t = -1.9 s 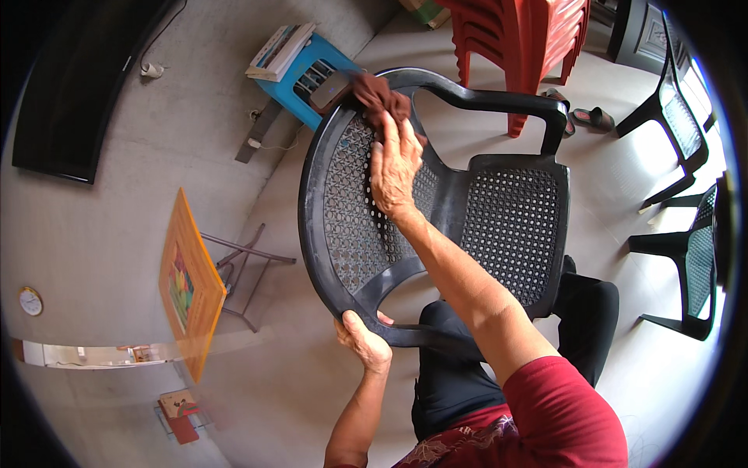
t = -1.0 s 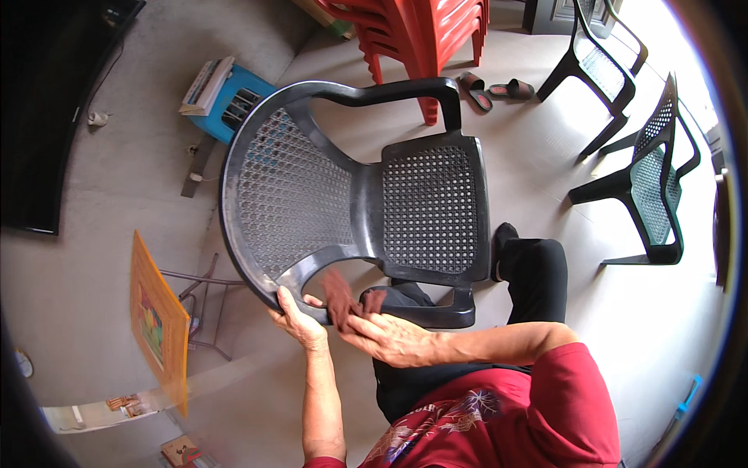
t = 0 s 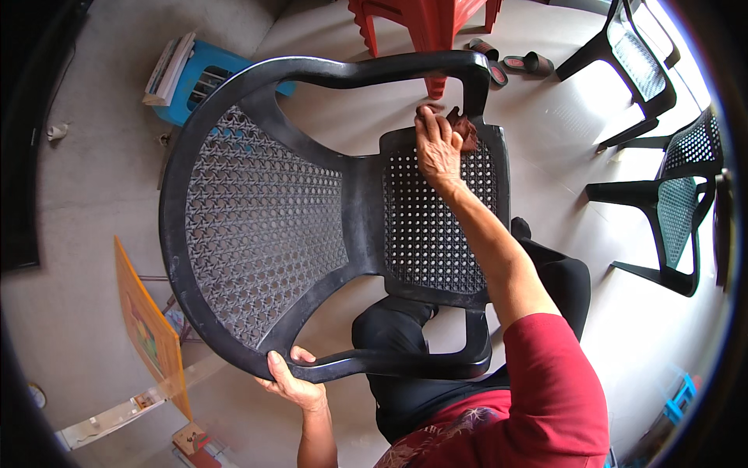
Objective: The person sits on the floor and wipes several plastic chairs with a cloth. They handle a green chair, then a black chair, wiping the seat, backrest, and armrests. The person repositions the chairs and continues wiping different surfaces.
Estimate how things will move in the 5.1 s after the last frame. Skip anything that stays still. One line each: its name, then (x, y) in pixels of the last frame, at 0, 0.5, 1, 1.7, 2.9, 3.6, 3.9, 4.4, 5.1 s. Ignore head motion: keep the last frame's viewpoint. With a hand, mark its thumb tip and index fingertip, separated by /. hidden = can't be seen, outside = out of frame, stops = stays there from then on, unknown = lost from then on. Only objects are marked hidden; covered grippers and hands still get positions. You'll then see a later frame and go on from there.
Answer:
black plastic armchair: (365, 216) (364, 213) (371, 221) (394, 232) (382, 234) (391, 246) (390, 252) (378, 269) (374, 240)
brown cloth: (460, 129) (434, 196) (501, 154) (493, 239) (448, 247) (460, 279) (471, 296) (458, 347) (410, 385)
left hand: (268, 351)/(254, 342) (265, 350)/(252, 340) (260, 344)/(249, 335) (420, 349)/(414, 335) (427, 344)/(416, 349) (424, 337)/(414, 342) (422, 332)/(412, 337) (285, 385)/(240, 383) (244, 350)/(261, 319)
right hand: (421, 143)/(417, 121) (437, 234)/(421, 214) (481, 199)/(486, 172) (477, 266)/(469, 245) (457, 295)/(443, 290) (452, 304)/(447, 303) (478, 310)/(474, 299) (402, 388)/(382, 377) (420, 378)/(411, 363)

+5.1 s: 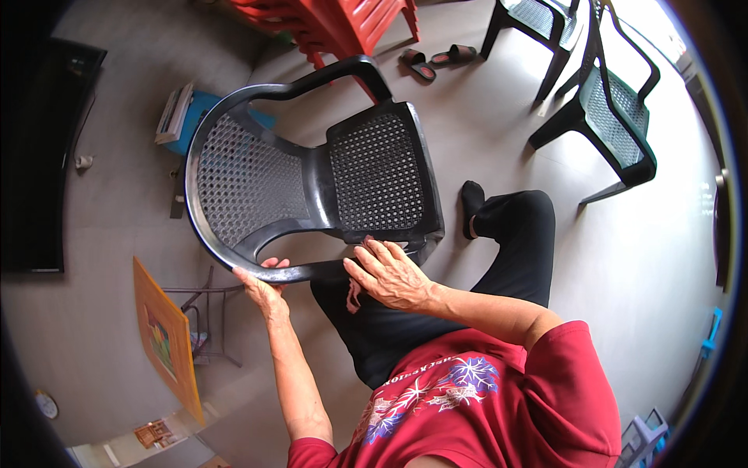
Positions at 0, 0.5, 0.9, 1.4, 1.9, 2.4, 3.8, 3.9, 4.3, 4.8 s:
black plastic armchair: (320, 187) (326, 181) (323, 178) (346, 144) (358, 131) (333, 144) (334, 151) (331, 153) (335, 142) (336, 142)
brown cloth: (356, 287) (421, 210) (426, 183) (426, 223) (431, 74) (453, 128) (456, 176) (456, 179) (451, 151) (454, 167)
left hand: (232, 268)/(249, 259) (396, 249)/(386, 251) (398, 258)/(383, 260) (338, 270)/(325, 254) (313, 246)/(303, 240) (311, 244)/(305, 243) (423, 224)/(408, 181) (424, 222)/(408, 180) (423, 214)/(408, 175) (426, 215)/(406, 175)
right hand: (367, 283)/(349, 260) (420, 218)/(422, 205) (415, 183)/(431, 184) (417, 222)/(426, 221) (424, 90)/(436, 84) (449, 118)/(451, 124) (451, 180)/(456, 180) (449, 180)/(453, 181) (437, 158)/(443, 154) (448, 168)/(447, 168)

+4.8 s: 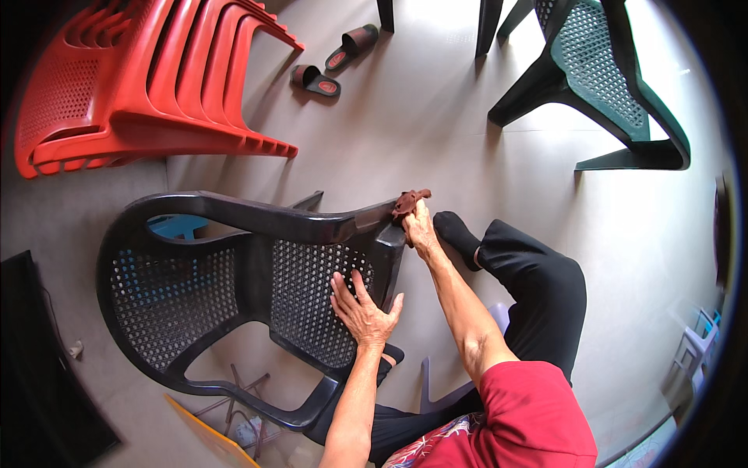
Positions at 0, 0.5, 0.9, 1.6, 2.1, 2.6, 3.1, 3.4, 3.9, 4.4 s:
black plastic armchair: (254, 278) (253, 283) (244, 297) (251, 290) (240, 350) (271, 409) (252, 388) (246, 376) (236, 371) (233, 365)
brown cloth: (408, 205) (402, 269) (382, 306) (379, 333) (390, 313) (384, 298) (322, 376) (389, 344) (413, 318) (360, 343)
left hand: (394, 298)/(349, 275) (403, 296)/(351, 270) (371, 311)/(337, 289) (282, 409)/(297, 403) (309, 435)/(284, 423) (334, 433)/(301, 427) (239, 411)/(255, 406) (218, 394)/(233, 390) (220, 391)/(224, 383) (209, 389)/(223, 385)
right hand: (400, 212)/(400, 208) (396, 267)/(388, 270) (384, 313)/(387, 304) (368, 351)/(378, 328) (384, 342)/(397, 311) (381, 324)/(393, 304) (357, 401)/(334, 393) (405, 376)/(400, 364) (400, 338)/(398, 331) (378, 382)/(370, 376)

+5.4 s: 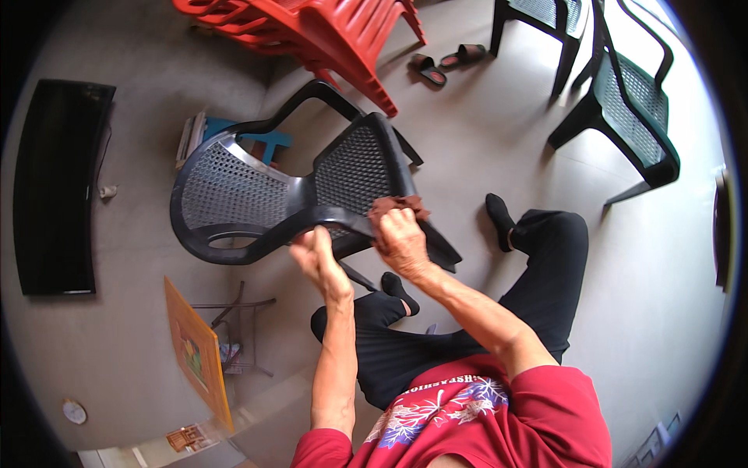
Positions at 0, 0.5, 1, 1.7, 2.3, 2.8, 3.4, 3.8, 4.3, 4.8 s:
black plastic armchair: (304, 193) (308, 204) (352, 193) (370, 233) (374, 217) (379, 211) (369, 188) (364, 194) (345, 189) (356, 188)
brown cloth: (395, 209) (423, 157) (469, 105) (383, 86) (434, 206) (501, 184) (314, 241) (300, 215) (394, 175) (323, 240)
left hand: (316, 232)/(311, 228) (270, 268)/(247, 255) (286, 259)/(279, 256) (284, 277)/(271, 272) (256, 234)/(241, 248) (252, 236)/(243, 252) (290, 235)/(266, 259) (269, 207)/(265, 231) (253, 202)/(247, 228) (261, 213)/(252, 232)
right hand: (377, 237)/(381, 225) (417, 179)/(415, 158) (448, 115)/(470, 104) (370, 128)/(370, 99) (410, 251)/(414, 227) (490, 194)/(496, 184) (325, 205)/(322, 185) (279, 252)/(273, 221) (375, 190)/(385, 176) (308, 273)/(298, 251)

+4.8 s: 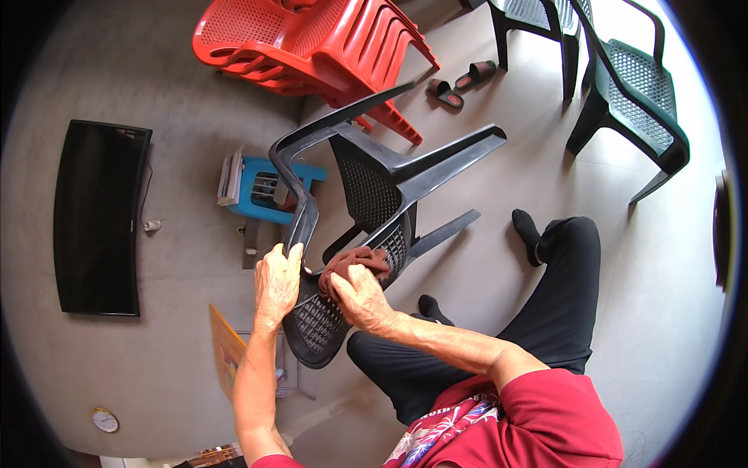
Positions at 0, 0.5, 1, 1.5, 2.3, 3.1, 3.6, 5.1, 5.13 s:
black plastic armchair: (380, 216) (394, 195) (361, 234) (359, 238) (357, 253) (344, 255) (327, 255) (288, 283) (288, 284)
brown cloth: (354, 264) (337, 227) (358, 167) (293, 148) (314, 170) (401, 209) (389, 174) (379, 193) (368, 200)
left hand: (297, 242)/(290, 259) (289, 185)/(292, 199) (274, 321)/(276, 316) (263, 318)/(269, 312) (272, 307)/(271, 300) (263, 298)/(270, 294) (270, 297)/(271, 297) stops
right hand: (342, 293)/(331, 275) (335, 234)/(342, 219) (347, 155)/(353, 152) (266, 190)/(257, 170) (305, 139)/(309, 100) (407, 183)/(393, 172) (382, 202)/(391, 151) (391, 231)/(382, 209) (379, 243)/(365, 223)

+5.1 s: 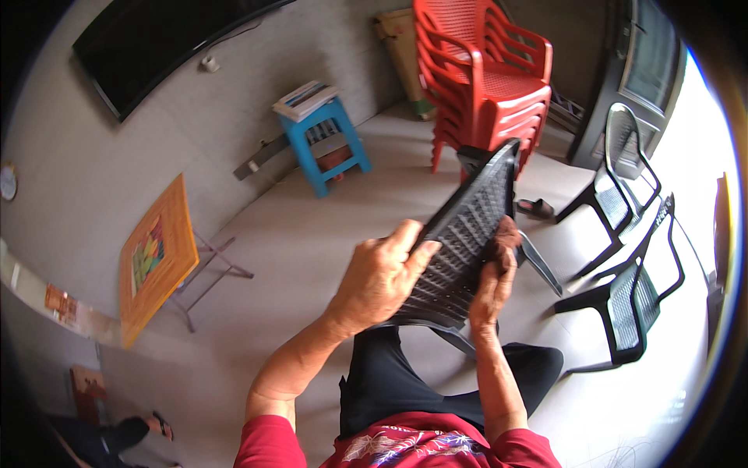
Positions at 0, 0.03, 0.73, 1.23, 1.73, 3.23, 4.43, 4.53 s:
black plastic armchair: (465, 246) (465, 247) (486, 245) (512, 262) (531, 265) (506, 246) (483, 229) (484, 231)
brown cloth: (505, 238) (503, 236) (404, 245) (500, 199) (441, 283) (523, 254) (504, 219) (500, 224)
left hand: (433, 245)/(419, 242) (431, 244)/(417, 241) (394, 252)/(394, 219) (433, 240)/(415, 241) (465, 246)/(443, 238) (422, 270)/(419, 260) (404, 242)/(400, 228) (402, 246)/(400, 227)
right hand: (488, 266)/(496, 248) (480, 267)/(486, 247) (375, 297)/(371, 286) (477, 219)/(479, 202) (414, 299)/(419, 279) (509, 257)/(515, 249) (490, 228)/(489, 220) (483, 233)/(482, 223)

